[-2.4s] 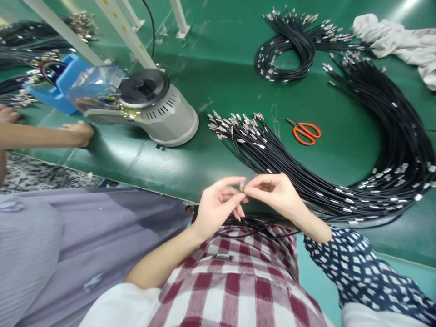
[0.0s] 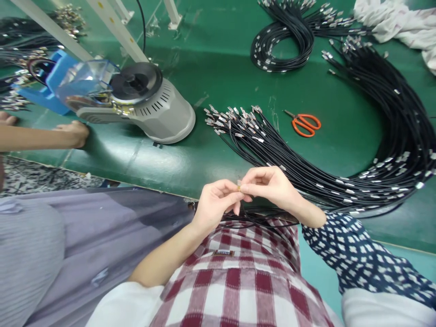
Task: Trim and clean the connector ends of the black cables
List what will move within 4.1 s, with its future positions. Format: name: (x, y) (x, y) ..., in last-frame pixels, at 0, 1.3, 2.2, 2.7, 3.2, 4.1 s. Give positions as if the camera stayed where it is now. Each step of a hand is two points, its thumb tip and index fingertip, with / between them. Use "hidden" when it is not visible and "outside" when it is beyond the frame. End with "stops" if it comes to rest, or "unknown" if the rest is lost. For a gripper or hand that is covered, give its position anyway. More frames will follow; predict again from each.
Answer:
orange-handled scissors: (304, 124) (304, 124) (304, 124) (304, 124) (334, 134) (349, 224)
black cable with metal connector: hidden (235, 181) (242, 179) (258, 187) (281, 194) (294, 212)
left hand: (246, 192)/(241, 196) (228, 161)/(231, 159) (250, 175)/(254, 172) (261, 182)/(269, 188) (284, 195)/(289, 194) (293, 212)/(300, 211)
right hand: (239, 190)/(242, 189) (249, 188)/(250, 188) (265, 152)/(259, 153) (285, 147)/(280, 145) (321, 141)/(314, 142) (328, 220)/(356, 225)

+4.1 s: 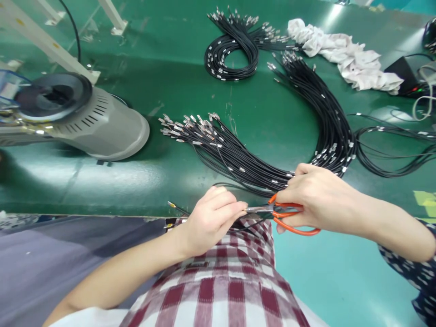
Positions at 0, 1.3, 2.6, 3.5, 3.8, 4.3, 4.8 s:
orange-handled scissors: (286, 213) hidden (275, 129) stops
black cable with metal connector: (244, 212) (185, 212) (176, 204) (177, 207) (175, 205) (176, 203) (180, 191)
small yellow tape piece: hidden hidden hidden hidden hidden outside (191, 185)
small yellow tape piece: hidden hidden hidden (37, 111) (38, 103) outside (75, 122)
left hand: (243, 211)/(250, 209) (177, 189)/(189, 191) (165, 190)/(186, 192) (168, 191)/(187, 192) (166, 192)/(185, 196) (170, 191)/(188, 193) (187, 185)/(188, 181)

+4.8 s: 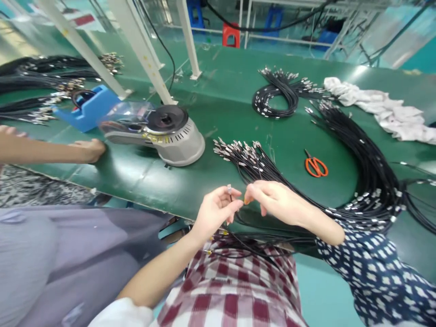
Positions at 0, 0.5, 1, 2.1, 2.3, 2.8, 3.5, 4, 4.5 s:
small yellow tape piece: (246, 201) (249, 198) (243, 195) (239, 196) (239, 196) (235, 196) (236, 196) (238, 196) (237, 202)
small yellow tape piece: (197, 143) (225, 168) (246, 187) (242, 187) (242, 187) (240, 195) (241, 186) (241, 185) (235, 190)
left hand: (242, 199)/(238, 196) (245, 196)/(240, 201) (239, 199)/(237, 185) (238, 195)/(242, 191) (242, 198)/(238, 193) (241, 201)/(234, 204) (239, 200)/(236, 205) (242, 200)/(239, 203) (242, 204)/(237, 210)
right hand: (246, 186)/(248, 205) (253, 186)/(243, 193) (245, 197)/(246, 199) (239, 197)/(242, 202) (240, 196)/(242, 200) (247, 189)/(239, 195) (238, 193)/(239, 199) (238, 194)/(240, 198) (237, 201)/(237, 201)

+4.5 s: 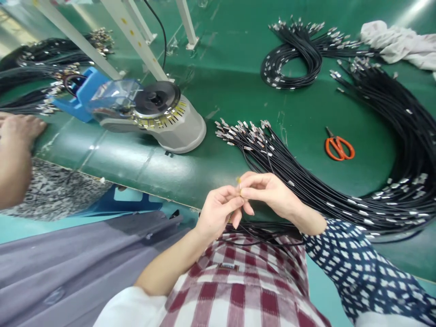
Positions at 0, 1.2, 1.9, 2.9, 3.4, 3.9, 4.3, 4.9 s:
black cable with metal connector: hidden hidden (274, 163) (235, 199) (232, 192) (242, 196) stops
small yellow tape piece: (238, 180) hidden hidden (252, 188) (248, 191) (246, 191) (243, 192) (242, 192)
left hand: (247, 196)/(242, 201) (247, 170)/(247, 170) (244, 165)/(238, 158) (240, 185)/(240, 187) (245, 186)/(240, 191) (246, 195)/(243, 178) (248, 198)/(247, 181) (244, 187)/(248, 182)
right hand: (240, 192)/(241, 192) (260, 170)/(262, 174) (270, 160)/(273, 164) (262, 177)/(259, 180) (256, 175)/(247, 181) (248, 192)/(249, 194) (244, 193)/(247, 195) (243, 191)/(247, 195)

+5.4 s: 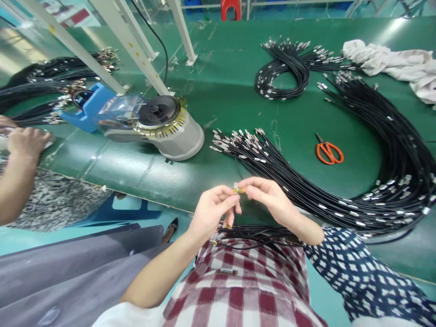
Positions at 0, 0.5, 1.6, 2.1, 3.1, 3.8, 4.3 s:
black cable with metal connector: hidden hidden (255, 166) (237, 195) (217, 214) (221, 207) (221, 203)
left hand: (241, 195)/(235, 200) (242, 194)/(240, 201) (205, 217)/(193, 206) (229, 175)/(228, 177) (220, 197)/(227, 199) (215, 187)/(221, 191) (217, 189)/(221, 192)
right hand: (243, 187)/(237, 189) (237, 191)/(242, 195) (255, 165)/(256, 166) (247, 210)/(251, 211) (208, 188)/(216, 192) (180, 87)/(186, 96) (166, 77)/(172, 80)

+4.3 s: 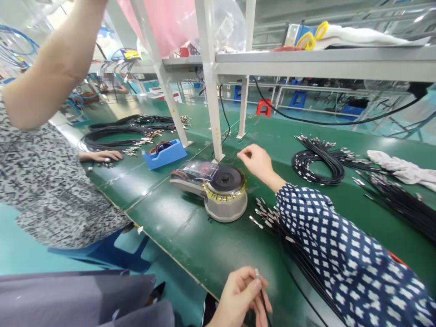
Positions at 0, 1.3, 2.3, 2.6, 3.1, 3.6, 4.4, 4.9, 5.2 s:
black cable with metal connector: (264, 304) (290, 316) (299, 316) (299, 316) (298, 316) (296, 313) (297, 312) (298, 320) outside
small yellow tape piece: (239, 157) (300, 291) (298, 304) (299, 304) (296, 303) (293, 294) (295, 304) (298, 312) (300, 317)
left hand: (259, 277)/(264, 284) (304, 308)/(295, 299) (306, 312)/(304, 283) (304, 313)/(303, 284) (305, 315)/(300, 281) (296, 295)/(299, 281) (306, 316)/(297, 316) outside outside
right hand: (238, 156)/(240, 158) (314, 305)/(303, 302) (304, 305)/(304, 308) (304, 304)/(304, 308) (303, 303)/(301, 308) (298, 298)/(293, 299) (300, 305)/(300, 308) (303, 316)/(301, 314) (305, 319)/(304, 318)

